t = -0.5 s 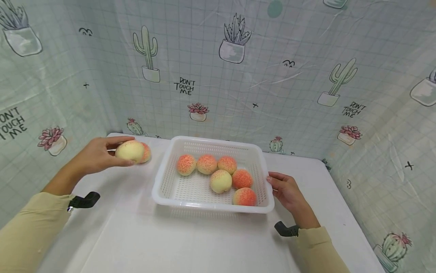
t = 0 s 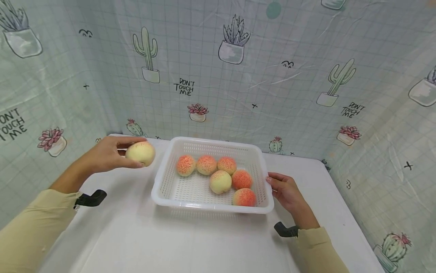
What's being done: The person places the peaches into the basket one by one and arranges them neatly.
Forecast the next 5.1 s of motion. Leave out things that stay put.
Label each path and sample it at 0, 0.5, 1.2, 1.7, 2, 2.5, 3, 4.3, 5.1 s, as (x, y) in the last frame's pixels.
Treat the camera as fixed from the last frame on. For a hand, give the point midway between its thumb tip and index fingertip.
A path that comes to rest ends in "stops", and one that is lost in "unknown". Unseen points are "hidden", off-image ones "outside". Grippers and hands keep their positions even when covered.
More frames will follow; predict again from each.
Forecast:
pale yellow peach with a pink blush: (140, 154) (156, 155) (174, 157) (184, 161) (190, 164) (195, 170) (199, 175) (211, 192) (205, 193)
left hand: (142, 154) (157, 156) (176, 157) (186, 162) (191, 164) (197, 170) (201, 177) (211, 196) (210, 193)

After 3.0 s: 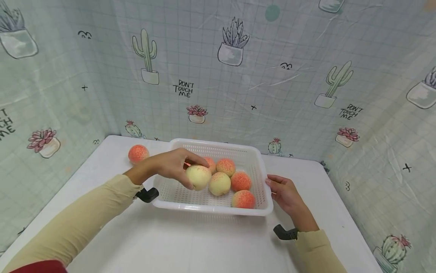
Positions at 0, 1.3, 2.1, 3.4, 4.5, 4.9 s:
pale yellow peach with a pink blush: (198, 177) (210, 194) (204, 195) stops
left hand: (200, 179) (210, 198) (209, 195) (131, 145) (137, 150) (135, 148)

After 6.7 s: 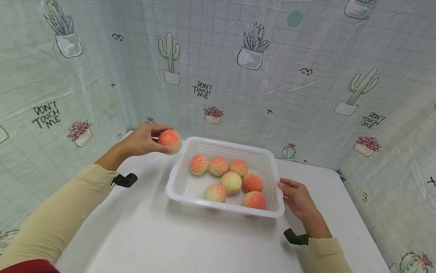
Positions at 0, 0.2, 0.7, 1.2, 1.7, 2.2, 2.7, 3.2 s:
red-orange peach: (170, 142) (175, 142) (184, 145) (192, 152) (198, 161) (201, 168) (201, 175) (199, 182)
left hand: (171, 140) (175, 141) (186, 145) (194, 153) (199, 160) (203, 169) (203, 178) (201, 181)

